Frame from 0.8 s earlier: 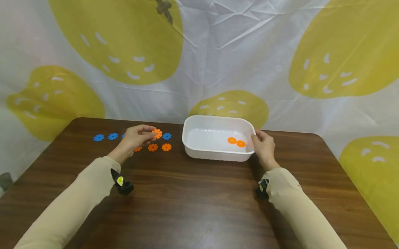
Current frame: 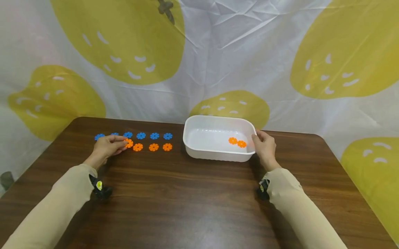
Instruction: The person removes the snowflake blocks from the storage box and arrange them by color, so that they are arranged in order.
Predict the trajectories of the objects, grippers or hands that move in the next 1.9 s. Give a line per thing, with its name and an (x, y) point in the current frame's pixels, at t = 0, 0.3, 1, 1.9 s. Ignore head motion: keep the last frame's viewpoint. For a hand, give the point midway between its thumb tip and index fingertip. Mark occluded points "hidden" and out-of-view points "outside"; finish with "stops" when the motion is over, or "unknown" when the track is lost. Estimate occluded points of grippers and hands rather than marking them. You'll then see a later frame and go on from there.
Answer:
left hand: (133, 140) (132, 143) (130, 144) (183, 127)

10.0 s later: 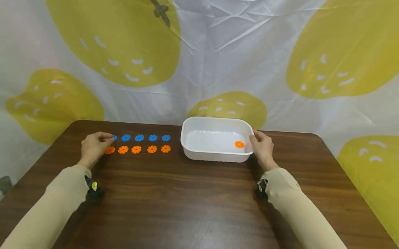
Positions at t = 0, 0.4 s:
left hand: (123, 137) (181, 127)

